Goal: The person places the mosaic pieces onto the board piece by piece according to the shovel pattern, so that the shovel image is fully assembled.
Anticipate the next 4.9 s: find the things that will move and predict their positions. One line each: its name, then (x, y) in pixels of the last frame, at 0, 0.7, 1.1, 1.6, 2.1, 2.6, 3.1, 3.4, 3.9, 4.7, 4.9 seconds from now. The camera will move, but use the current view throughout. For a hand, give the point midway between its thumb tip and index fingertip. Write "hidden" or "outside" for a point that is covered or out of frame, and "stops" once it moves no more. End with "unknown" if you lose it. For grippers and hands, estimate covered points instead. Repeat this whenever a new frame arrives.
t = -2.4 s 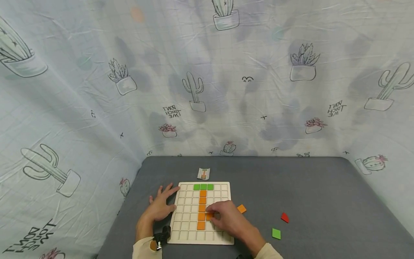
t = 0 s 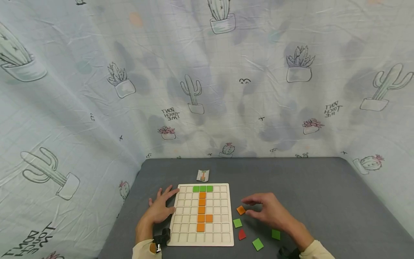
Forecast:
orange square tile: (241, 210) (241, 210) (241, 210) (241, 211) (241, 209) (236, 200) (227, 199) (219, 197) (206, 198) (196, 215) (195, 217)
right hand: (243, 210) (240, 211) (238, 211) (238, 212) (239, 210) (234, 203) (225, 200) (219, 199) (205, 199) (192, 216) (192, 217)

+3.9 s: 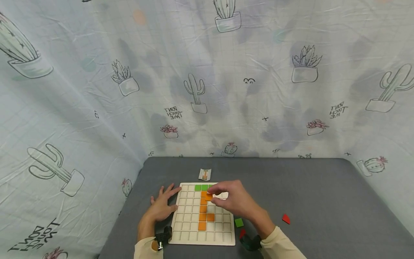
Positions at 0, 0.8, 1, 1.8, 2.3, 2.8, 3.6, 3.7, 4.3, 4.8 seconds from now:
orange square tile: (209, 197) (198, 213) (197, 216) stops
right hand: (207, 198) (195, 215) (194, 216) (190, 219) (192, 217) (210, 220) (259, 231) (264, 232) (276, 237) (276, 239)

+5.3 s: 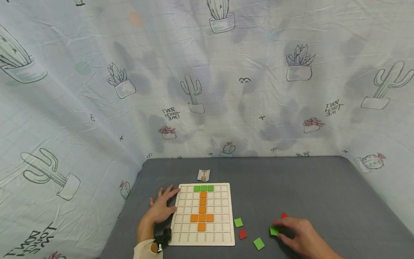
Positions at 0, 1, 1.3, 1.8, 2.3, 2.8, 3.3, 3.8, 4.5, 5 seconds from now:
green square tile: (274, 231) (227, 222) (219, 223) (204, 219) (194, 222) (192, 225) stops
right hand: (274, 235) (226, 225) (216, 223) (201, 221) (190, 221) (188, 226) (187, 228) (189, 227) (206, 223) (227, 224)

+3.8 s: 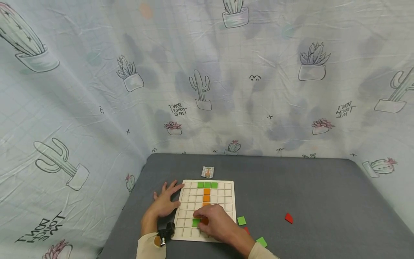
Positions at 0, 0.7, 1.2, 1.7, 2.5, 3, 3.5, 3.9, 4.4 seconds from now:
green square tile: (241, 221) (241, 221) (241, 221) (241, 221) (241, 221) (241, 222) (242, 220) (233, 221) (222, 221)
right hand: (193, 223) (211, 220) (231, 222) (242, 223) (240, 224) (240, 224) (240, 222) (232, 224) (222, 224)

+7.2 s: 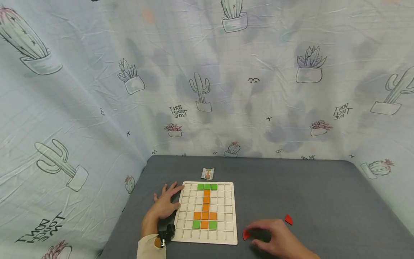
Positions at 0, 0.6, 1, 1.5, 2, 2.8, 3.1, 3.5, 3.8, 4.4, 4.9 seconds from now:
green square tile: (261, 243) (261, 243) (261, 245) (261, 245) (254, 232) (228, 223) (217, 222) (210, 224) (206, 229) (204, 233) (203, 233)
right hand: (247, 239) (260, 246) (259, 248) (260, 247) (253, 235) (227, 226) (216, 225) (207, 226) (204, 231) (201, 236) (200, 237)

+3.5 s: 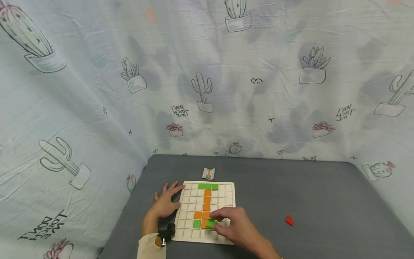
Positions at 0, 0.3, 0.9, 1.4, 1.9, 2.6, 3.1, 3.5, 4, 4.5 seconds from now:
green square tile: (211, 224) (207, 228) (205, 233) stops
right hand: (208, 226) (205, 231) (202, 236) (201, 237) (200, 237) (203, 235) (230, 232) (247, 235) (243, 241) (241, 241)

